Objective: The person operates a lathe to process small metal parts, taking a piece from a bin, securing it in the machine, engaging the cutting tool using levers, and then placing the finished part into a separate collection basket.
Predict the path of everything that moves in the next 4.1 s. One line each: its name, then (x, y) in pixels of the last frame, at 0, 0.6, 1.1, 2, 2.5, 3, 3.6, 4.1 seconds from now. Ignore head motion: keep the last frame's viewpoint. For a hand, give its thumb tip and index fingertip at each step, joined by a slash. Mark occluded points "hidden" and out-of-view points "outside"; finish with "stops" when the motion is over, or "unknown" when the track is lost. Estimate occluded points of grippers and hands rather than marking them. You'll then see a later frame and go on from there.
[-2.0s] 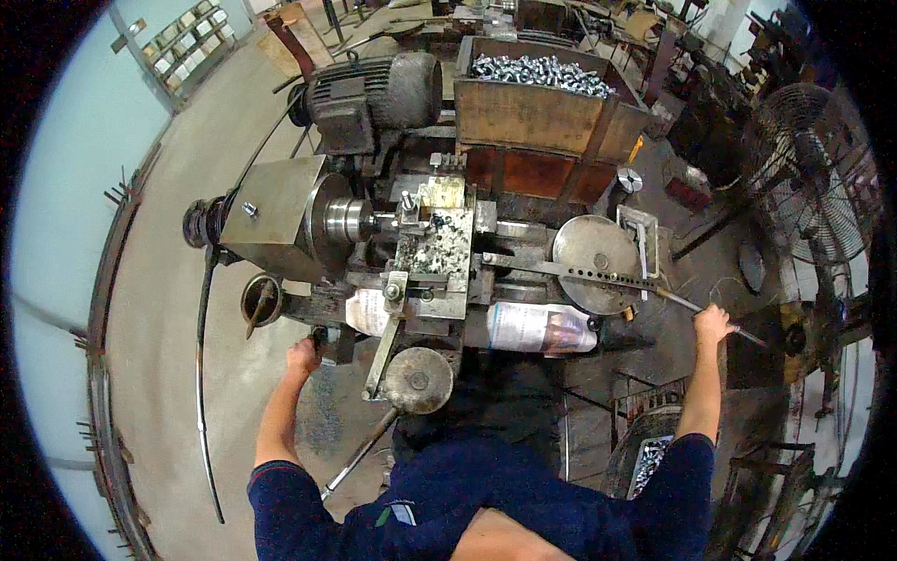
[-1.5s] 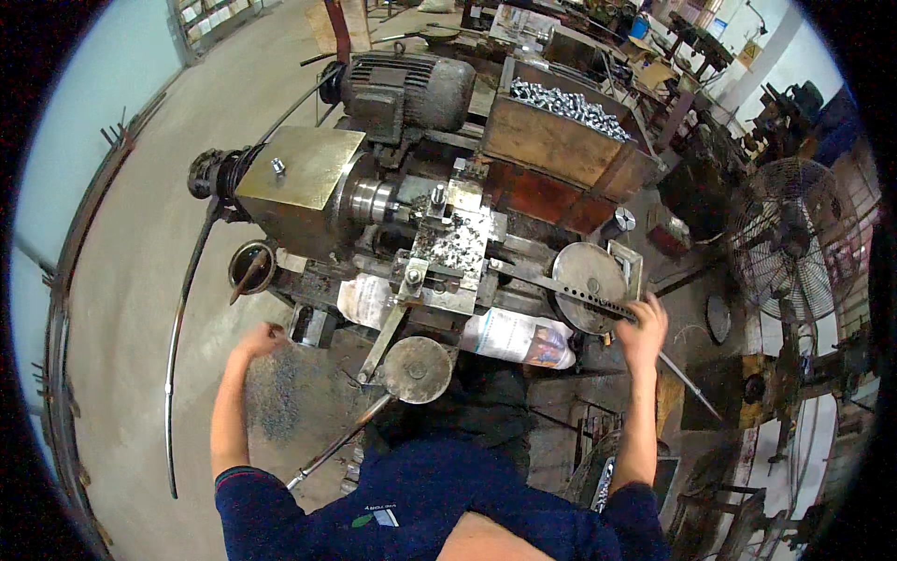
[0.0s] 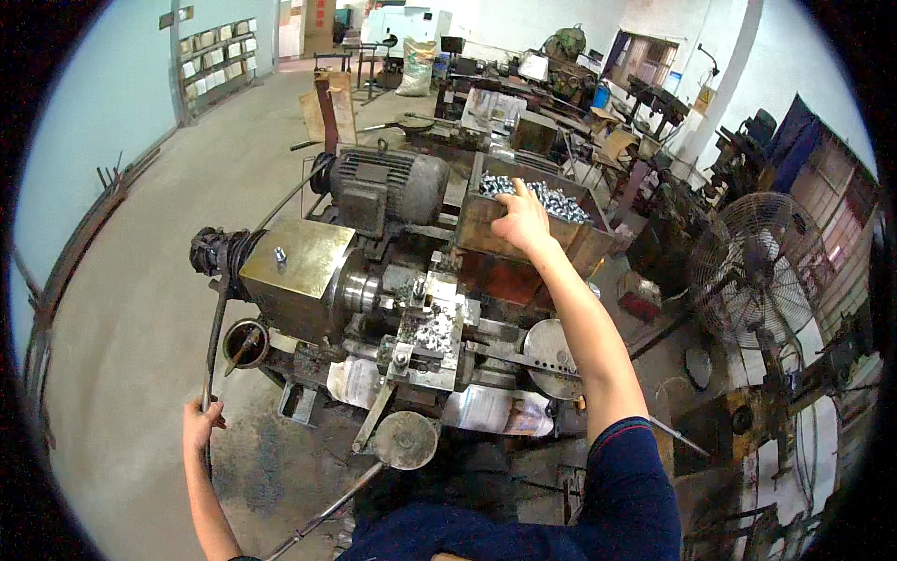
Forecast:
long curved clamping lever: (207, 393) (206, 328) (206, 335) (205, 395) (207, 426) (207, 430) (159, 384) (179, 393)
small shiny metal part: hidden hidden (620, 520) (675, 453) (391, 298) (393, 298) (395, 299) (386, 303)
left hand: (219, 402)/(217, 403) (215, 370)/(212, 371) (209, 364)/(206, 365) (211, 378)/(211, 383) (219, 433)/(202, 417) (219, 439)/(206, 429) (170, 385)/(162, 374) (274, 404)/(277, 396)
right hand: (503, 227)/(502, 200) (657, 480)/(660, 478) (617, 522)/(628, 526) (668, 458)/(666, 452) (400, 321)/(400, 308) (384, 311)/(390, 305) (394, 313)/(390, 299) (594, 378)/(592, 364)

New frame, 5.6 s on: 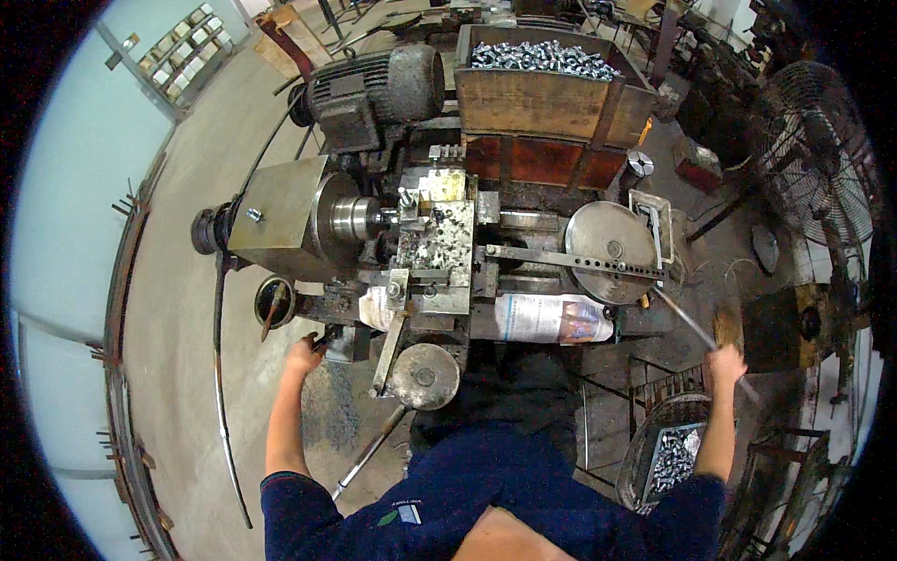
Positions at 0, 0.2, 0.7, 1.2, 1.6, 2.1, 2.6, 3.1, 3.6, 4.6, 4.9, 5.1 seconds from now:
long curved clamping lever: (217, 376) (217, 376) (217, 376) (210, 369) (246, 382) (243, 356) (240, 353) hidden hidden (219, 429) stops
steel feed lever: (706, 341) (729, 306) (728, 324) stops
small black switch handle: (318, 341) (337, 332) (334, 339) hidden hidden hidden hidden hidden hidden hidden hidden hidden
small shiny metal part: (388, 217) (388, 217) (388, 217) (388, 217) (422, 165) (473, 94) hidden hidden hidden hidden hidden hidden
small shiny metal part: hidden hidden hidden hidden hidden hidden hidden hidden hidden (659, 331) (468, 271) (449, 287)
left hand: (324, 347)/(316, 335) (343, 337)/(333, 345) (344, 349)/(332, 345) (214, 325)/(211, 316) (253, 386)/(249, 397) (260, 359)/(261, 358) (255, 358)/(258, 354) (234, 340)/(246, 344) (243, 324)/(249, 330) (343, 330)/(343, 296) (453, 306)/(456, 277) (423, 301)/(434, 283)
right hand: (716, 354)/(724, 352) (731, 307)/(736, 307) (704, 325)/(729, 300) (458, 246)/(437, 212) (389, 242)/(387, 230) (472, 129)/(477, 109) (600, 211)/(601, 177) (715, 447)/(716, 445) (710, 464)/(705, 471) (658, 367)/(659, 349) (479, 348)/(464, 320) (452, 354)/(432, 327)

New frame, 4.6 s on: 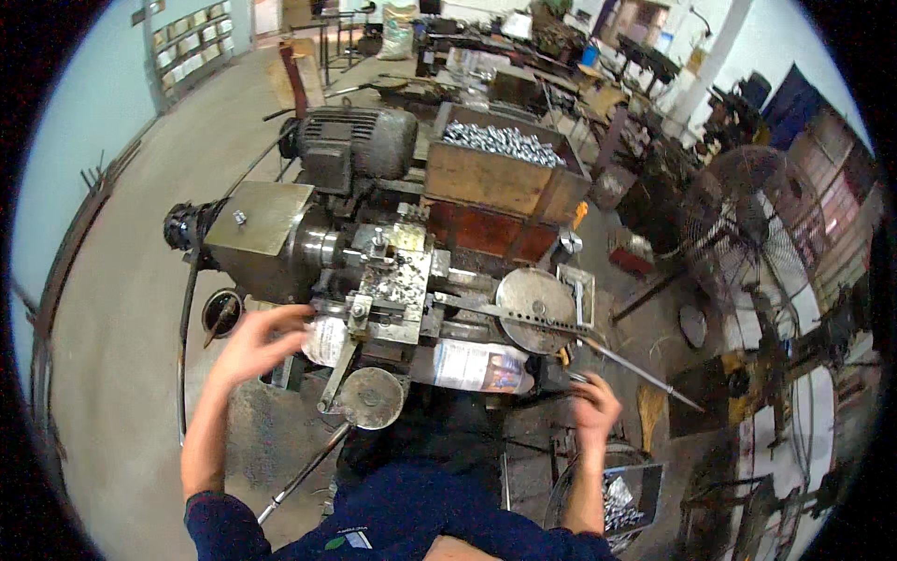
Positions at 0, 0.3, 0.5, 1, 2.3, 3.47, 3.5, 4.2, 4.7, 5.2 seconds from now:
long curved clamping lever: (182, 358) (182, 358) (182, 358) (182, 358) (182, 391) (149, 374) stops
steel feed lever: (642, 373) (642, 373) (642, 373) (642, 373) (642, 373) (645, 377) (646, 378) (569, 424) (589, 419) (640, 355)
small shiny metal part: (576, 377) (412, 311) (394, 323) (380, 313) hidden (348, 256) stops
left hand: (300, 342)/(304, 313) (405, 328)/(407, 308) (381, 321)/(389, 310) (348, 310)/(366, 304) (186, 399)/(176, 393) (253, 376)/(251, 367) (251, 378)/(248, 367) (245, 416)/(243, 410) (245, 385)/(243, 379) (275, 369)/(263, 378)
right hand: (576, 403)/(577, 388) (424, 367)/(413, 340) (400, 369)/(387, 342) (389, 344)/(368, 329) (344, 259)/(353, 254) (593, 346)/(598, 329) (603, 352)/(609, 336) (568, 459)/(580, 453) (590, 437)/(600, 435) (636, 359)/(643, 354)

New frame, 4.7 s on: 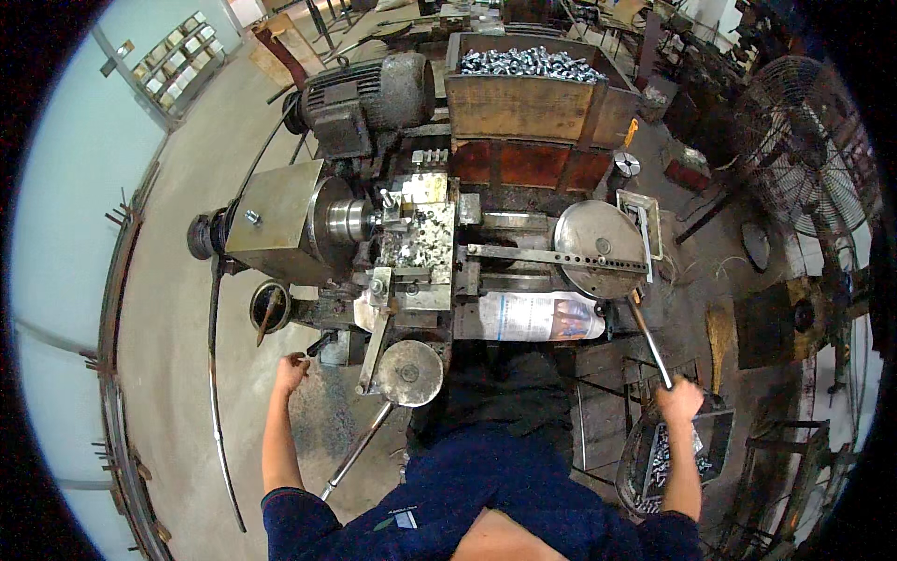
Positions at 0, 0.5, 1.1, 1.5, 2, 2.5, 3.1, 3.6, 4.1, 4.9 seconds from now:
long curved clamping lever: (213, 379) (213, 379) (213, 379) (213, 379) (224, 380) (237, 365) (234, 360) (242, 318) (219, 293) (234, 374)
steel feed lever: (663, 367) (716, 292) (717, 315) stops
left hand: (307, 363)/(304, 357) (334, 341)/(325, 351) (336, 349)/(327, 350) (286, 341)/(281, 336) (233, 374)/(223, 380) (250, 361)/(251, 363) (246, 359)/(249, 358) (240, 352)/(250, 354) (233, 330)/(239, 336) (241, 351)/(245, 354)
right hand: (663, 389)/(674, 386) (712, 296)/(720, 290) (684, 321)/(710, 296) (561, 254)/(554, 217) (380, 245)/(378, 231) (387, 238)/(387, 221) (587, 204)/(576, 168) (718, 458)/(719, 459) (700, 461)/(702, 467) (729, 337)/(728, 322)

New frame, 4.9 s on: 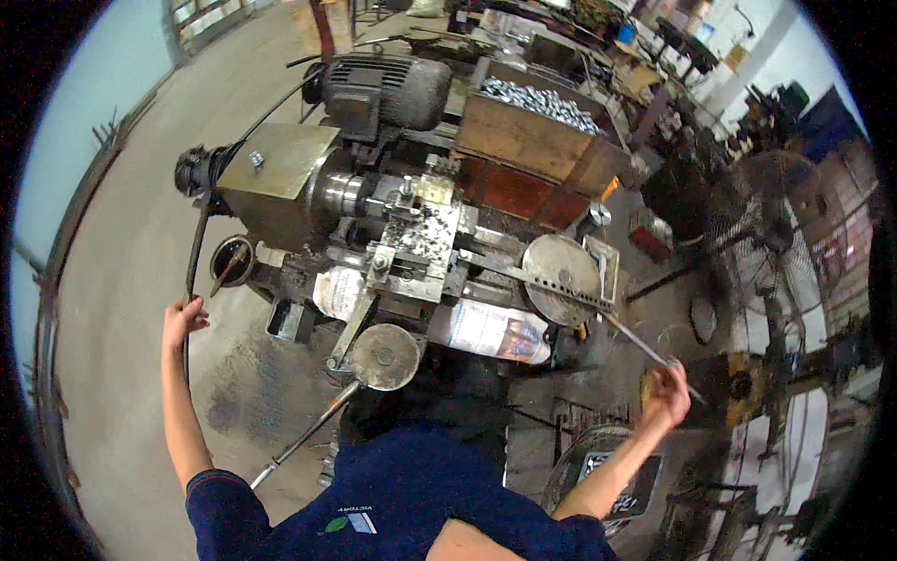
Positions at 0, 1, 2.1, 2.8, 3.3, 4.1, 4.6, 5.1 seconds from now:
long curved clamping lever: (186, 320) (189, 338) (159, 318) stops
steel feed lever: (652, 353) (652, 353) (652, 353) (640, 382) (583, 404) (661, 355) (660, 356) (665, 366)
small black switch handle: hidden hidden (284, 317) (268, 315) (268, 315) (263, 310) (275, 310) (277, 319)
small shiny metal part: (670, 367) (377, 193) (382, 202) stops
left hand: (198, 297)/(200, 302) (201, 344)/(187, 336) (287, 333)/(281, 321) (244, 356)/(241, 346) (252, 362)/(251, 355) (267, 315)/(258, 302) (283, 318)/(270, 319) (278, 331)/(269, 323)
right hand: (670, 377)/(671, 365) (370, 211)/(377, 205) (541, 272)/(537, 250) (633, 403)/(649, 392) (572, 451)/(587, 447) (660, 358)/(666, 356) (658, 359)/(665, 356) (581, 342)/(601, 317)

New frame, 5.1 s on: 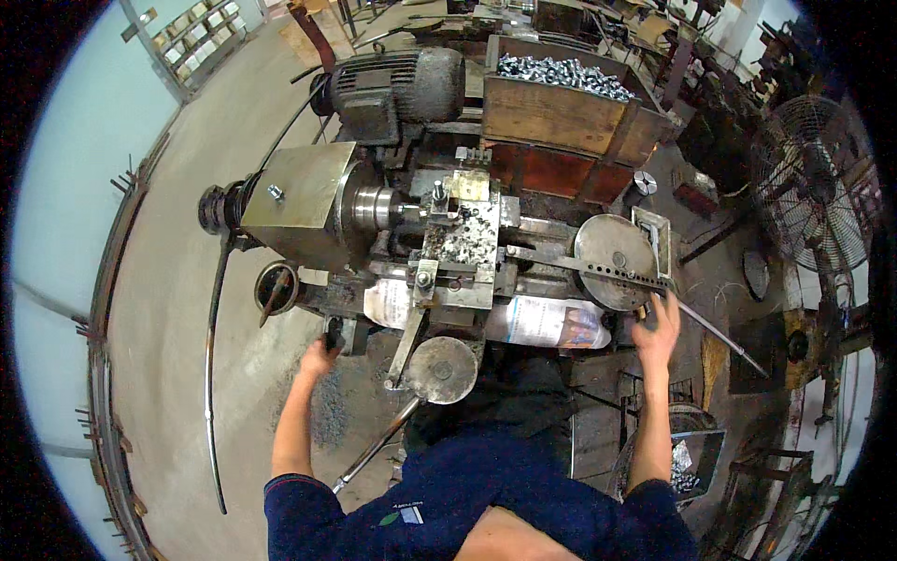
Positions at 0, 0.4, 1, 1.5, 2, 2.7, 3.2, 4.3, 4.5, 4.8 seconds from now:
long curved clamping lever: (210, 362) (210, 362) (232, 354) (234, 345) (229, 343) hidden hidden (239, 400) stops
small shiny metal part: (408, 212) (431, 171) (469, 109) (501, 61) hidden hidden hidden hidden hidden hidden
small shiny metal part: hidden hidden hidden hidden hidden hidden hidden (494, 303) (469, 303) (430, 242)
left hand: (333, 349)/(323, 342) (210, 325)/(204, 317) (250, 357)/(244, 359) (249, 348)/(248, 348) (244, 344)/(244, 341) (245, 326)/(244, 327) (226, 332)/(230, 335) (488, 301)/(497, 317) (472, 308)/(471, 313) (322, 324)/(326, 300)
right hand: (638, 323)/(656, 294) (428, 239)/(421, 218) (415, 242)/(416, 226) (512, 105)/(506, 74) (646, 225)/(650, 200) (699, 469)/(696, 476) (690, 465)/(694, 471) (515, 359)/(494, 325) (492, 347)/(474, 320) (437, 256)/(430, 237)

